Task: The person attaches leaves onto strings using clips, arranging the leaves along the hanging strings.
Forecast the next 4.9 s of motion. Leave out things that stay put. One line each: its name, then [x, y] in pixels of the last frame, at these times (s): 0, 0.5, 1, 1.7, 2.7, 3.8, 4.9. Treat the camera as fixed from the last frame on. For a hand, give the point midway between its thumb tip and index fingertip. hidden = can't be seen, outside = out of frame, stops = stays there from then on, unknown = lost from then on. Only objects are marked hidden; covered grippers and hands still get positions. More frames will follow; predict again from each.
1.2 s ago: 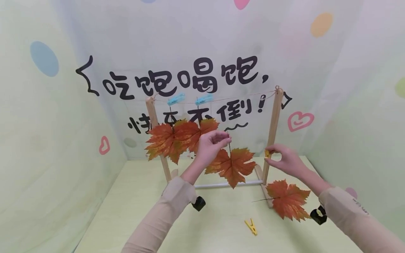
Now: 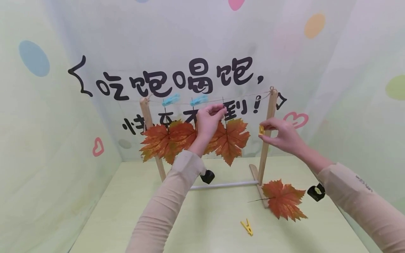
yellow clothespin: [261, 130] [256, 117] [248, 106] [239, 94] [234, 92] [230, 95] [231, 96]
right hand: [253, 132] [248, 118] [242, 105] [236, 92] [232, 88] [227, 91] [243, 96]

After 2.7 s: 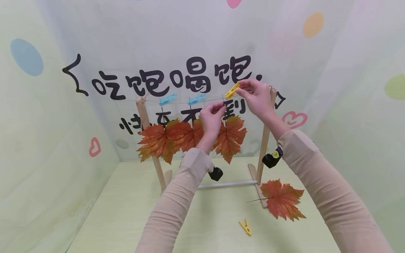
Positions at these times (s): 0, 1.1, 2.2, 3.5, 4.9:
left hand: [218, 104] [218, 105] [220, 114] [240, 164] [241, 202]
right hand: [230, 87] [225, 90] [241, 95] [266, 143] [265, 177]

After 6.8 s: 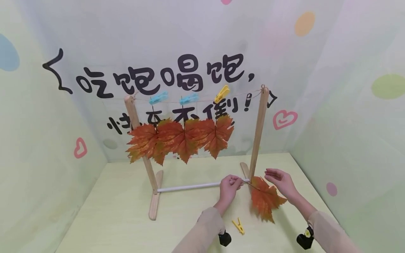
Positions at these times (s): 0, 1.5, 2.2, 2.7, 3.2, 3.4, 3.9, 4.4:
orange maple leaf: [265, 199] [223, 189] [215, 185] [213, 185] [212, 186] [210, 187] [204, 201] [206, 202]
yellow clothespin: [239, 226] [239, 226] [239, 226] [239, 226] [237, 223] [237, 223] [237, 207] [241, 192]
left hand: [234, 179] [212, 160] [204, 158] [200, 159] [198, 158] [197, 159] [199, 163] [202, 166]
right hand: [258, 172] [248, 173] [235, 196] [231, 215] [228, 222] [228, 221] [227, 206] [230, 191]

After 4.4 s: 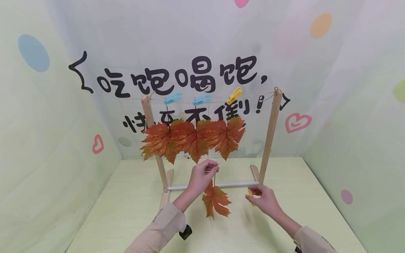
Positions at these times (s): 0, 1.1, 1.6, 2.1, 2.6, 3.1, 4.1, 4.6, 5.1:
orange maple leaf: [216, 200] [225, 192] [231, 182] [242, 171] [248, 166] [250, 160] [249, 146] [251, 140] [253, 140]
yellow clothespin: [251, 194] [260, 163] [265, 149] [264, 138] [266, 127] [270, 119] [275, 104] [272, 95] [268, 90]
left hand: [212, 166] [221, 158] [227, 149] [234, 137] [240, 129] [244, 120] [245, 106] [247, 102] [248, 102]
right hand: [240, 192] [251, 163] [258, 148] [258, 137] [261, 126] [265, 119] [271, 104] [269, 93] [265, 87]

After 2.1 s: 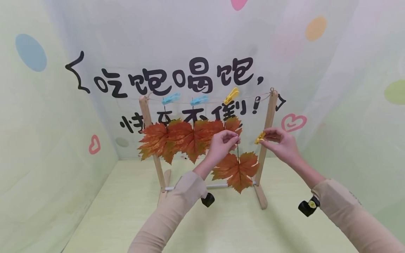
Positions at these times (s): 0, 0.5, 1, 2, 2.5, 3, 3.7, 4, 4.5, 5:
orange maple leaf: [239, 171] [245, 165] [246, 159] [246, 146] [248, 140] [249, 140] [252, 139] [250, 139] [249, 136] [247, 135]
yellow clothespin: [260, 138] [263, 127] [266, 119] [271, 104] [268, 96] [264, 91] [261, 89] [258, 91] stops
left hand: [231, 137] [237, 129] [241, 120] [242, 106] [243, 103] stops
right hand: [255, 137] [257, 127] [261, 119] [267, 105] [265, 94] [262, 88] [260, 86] [257, 87] [254, 88] [254, 89]

